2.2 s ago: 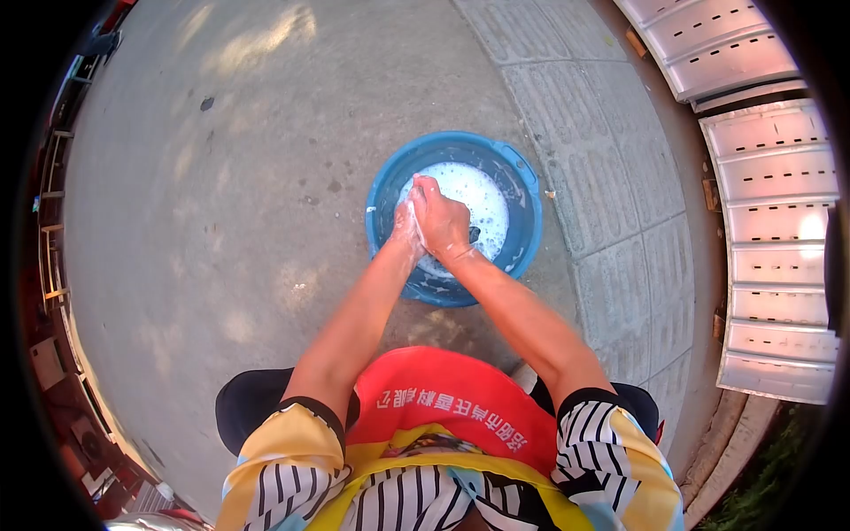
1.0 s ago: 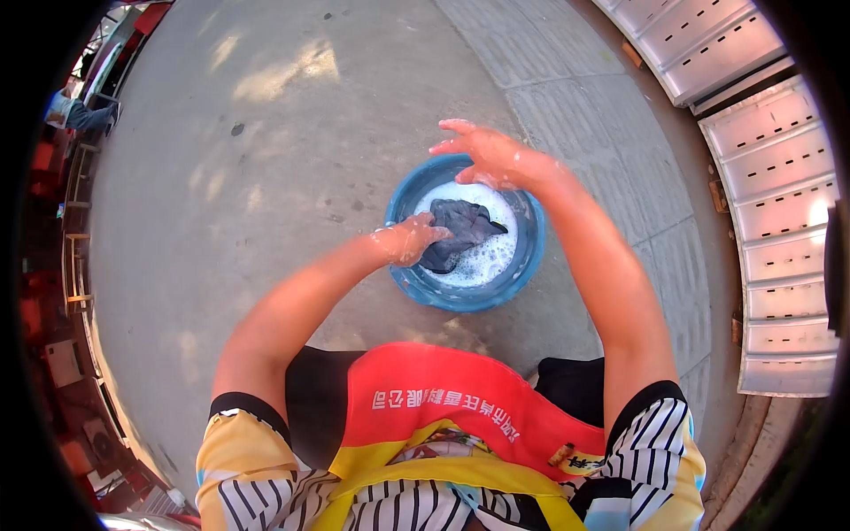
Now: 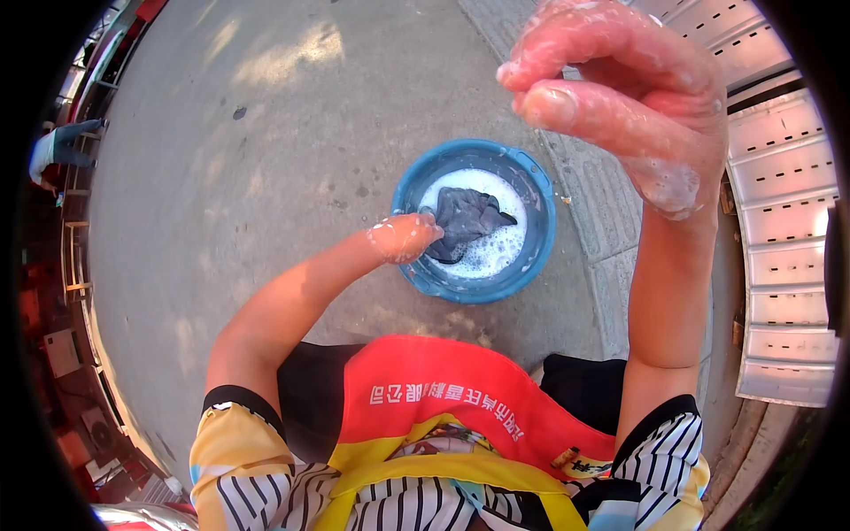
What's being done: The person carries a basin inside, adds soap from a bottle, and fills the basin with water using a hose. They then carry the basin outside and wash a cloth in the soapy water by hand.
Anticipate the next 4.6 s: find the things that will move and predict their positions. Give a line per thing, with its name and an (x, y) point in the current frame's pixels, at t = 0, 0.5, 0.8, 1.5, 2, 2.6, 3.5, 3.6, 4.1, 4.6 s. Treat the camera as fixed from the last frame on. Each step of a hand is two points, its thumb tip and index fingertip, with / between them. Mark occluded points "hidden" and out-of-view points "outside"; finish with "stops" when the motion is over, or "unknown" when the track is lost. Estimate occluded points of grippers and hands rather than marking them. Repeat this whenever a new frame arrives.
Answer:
left hand: (418, 246)/(435, 233) (419, 246)/(432, 241) (421, 246)/(434, 238) (427, 250)/(434, 243) (427, 246)/(431, 241) (425, 253)/(432, 247) (420, 256)/(428, 248) (419, 257)/(428, 248) (424, 256)/(426, 252) (421, 258)/(424, 254)
right hand: (540, 127)/(506, 18) (608, 333)/(613, 199) (662, 225)/(672, 126) (477, 148)/(482, 139) (493, 181)/(498, 169) (503, 214)/(504, 198) (504, 224)/(503, 207) (505, 225)/(504, 208) (510, 227)/(513, 215) (506, 229)/(509, 214)

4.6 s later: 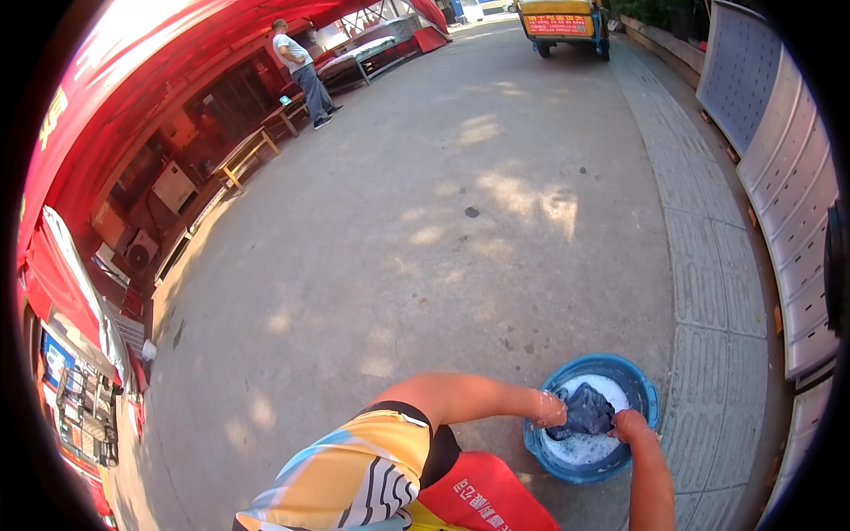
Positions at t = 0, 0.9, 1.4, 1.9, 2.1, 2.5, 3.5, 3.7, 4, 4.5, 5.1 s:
dark gray cloth: (584, 412) (572, 416) (573, 415) (575, 432) (575, 434) (561, 447) (563, 443) (558, 435) (571, 435) (557, 443) (575, 446)
left hand: (545, 421)/(547, 420) (594, 391)/(601, 389) (562, 441)/(569, 428) (570, 406)/(574, 393) (580, 407)/(572, 403) (591, 409)/(592, 417) (585, 401)/(589, 406) (589, 404)/(590, 409) (577, 413)/(568, 415) (579, 402)/(589, 412) (595, 405)/(589, 417)
right hand: (608, 436)/(616, 427) (593, 432)/(602, 407) (586, 431)/(594, 432) (598, 428)/(613, 419) (592, 430)/(603, 428) (587, 403)/(591, 406) (590, 403)/(596, 409) (583, 399)/(588, 404) (594, 420)/(600, 419) (581, 404)/(587, 401) (604, 405)/(606, 409)

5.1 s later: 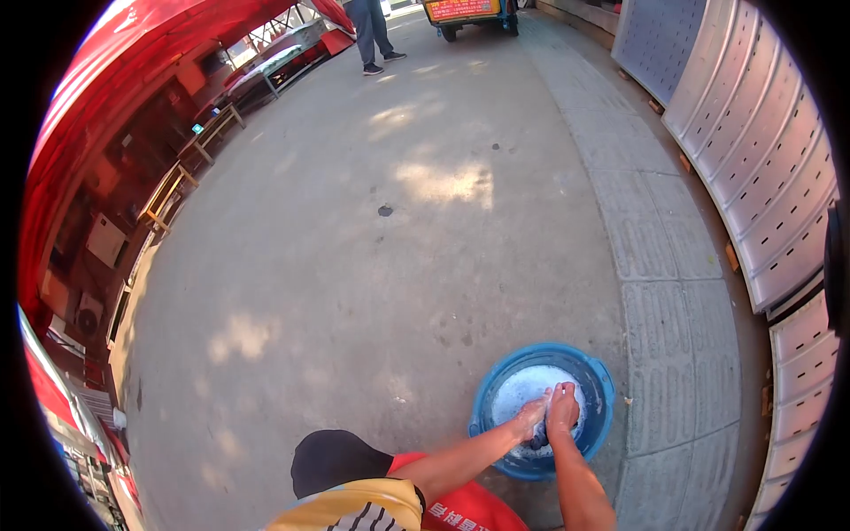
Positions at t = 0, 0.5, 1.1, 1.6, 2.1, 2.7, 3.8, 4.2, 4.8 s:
dark gray cloth: (539, 433) (543, 412) (535, 422) (520, 428) (543, 442) (557, 415) (545, 435) (553, 424) (544, 446)
left hand: (549, 388)/(546, 399) (539, 375)/(543, 386) (537, 381)/(551, 396) (530, 382)/(538, 393) (549, 383)/(561, 391) (545, 399)/(541, 400) (541, 371)/(554, 385) (557, 383)/(563, 392) (562, 385)/(566, 391)
right hand: (559, 386)/(563, 389) (553, 394)/(555, 393) (539, 377)/(548, 378) (514, 412)/(525, 400) (537, 386)/(545, 383) (564, 397)/(566, 390) (543, 393)/(544, 387) (554, 388)/(557, 380) (547, 392)/(550, 383)

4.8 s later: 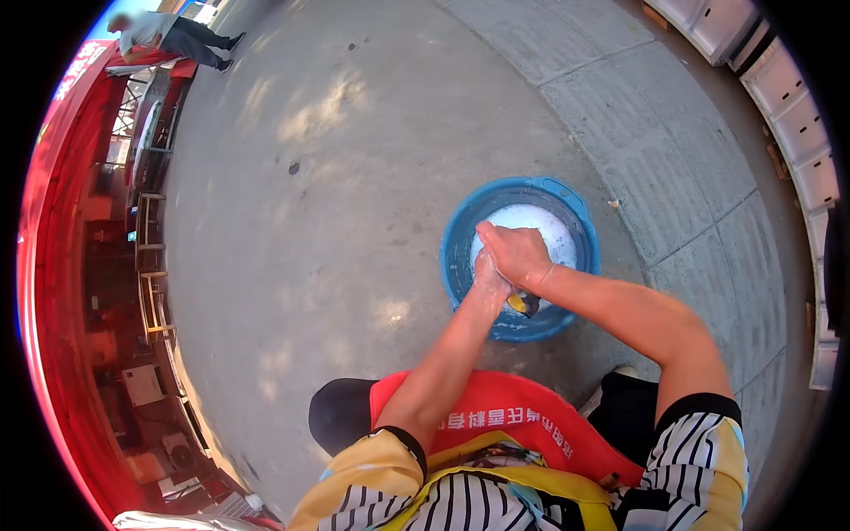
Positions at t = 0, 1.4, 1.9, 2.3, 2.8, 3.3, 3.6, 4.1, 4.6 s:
dark gray cloth: (523, 301) (480, 249) (516, 280) (512, 253) (507, 252) (504, 254) (505, 252) (503, 279) (504, 255)
left hand: (504, 227)/(519, 229) (466, 220)/(481, 239) (493, 219)/(518, 229) (479, 224)/(496, 224) (469, 229)/(480, 229) (487, 229)/(495, 227) stops
right hand: (488, 243)/(487, 232) (471, 264)/(477, 238) (484, 221)/(494, 209) (511, 220)/(515, 194) (518, 236)/(515, 209) (385, 183)/outside unknown

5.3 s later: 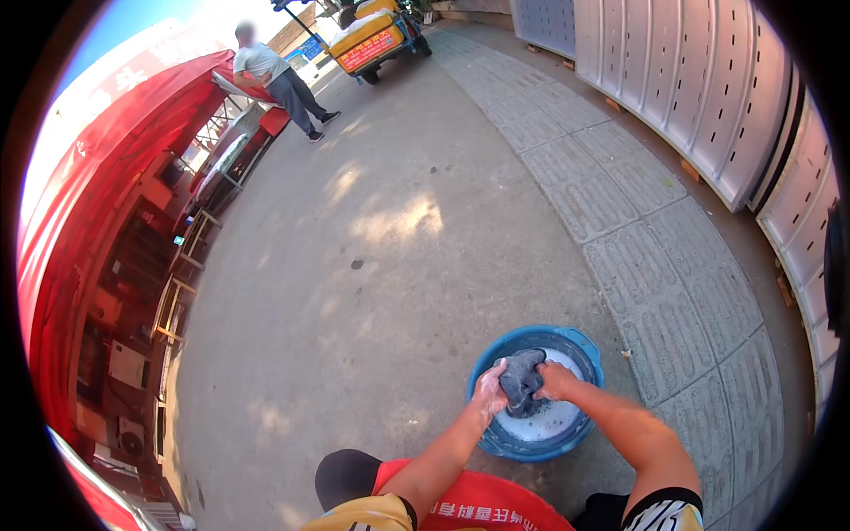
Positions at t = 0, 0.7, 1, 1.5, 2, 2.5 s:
dark gray cloth: (522, 381) (529, 392) (520, 389) (531, 400) (531, 388) (514, 390)
left hand: (505, 360)/(519, 360) (524, 370)/(530, 366) (509, 363)/(515, 366) (514, 357)/(530, 368) (527, 372)/(525, 369) (501, 354)/(515, 359)
right hand: (533, 396)/(538, 378) (536, 383)/(531, 364) (517, 370)/(519, 357) (511, 345)/(518, 344) (530, 380)/(541, 381) (496, 386)/(504, 373)

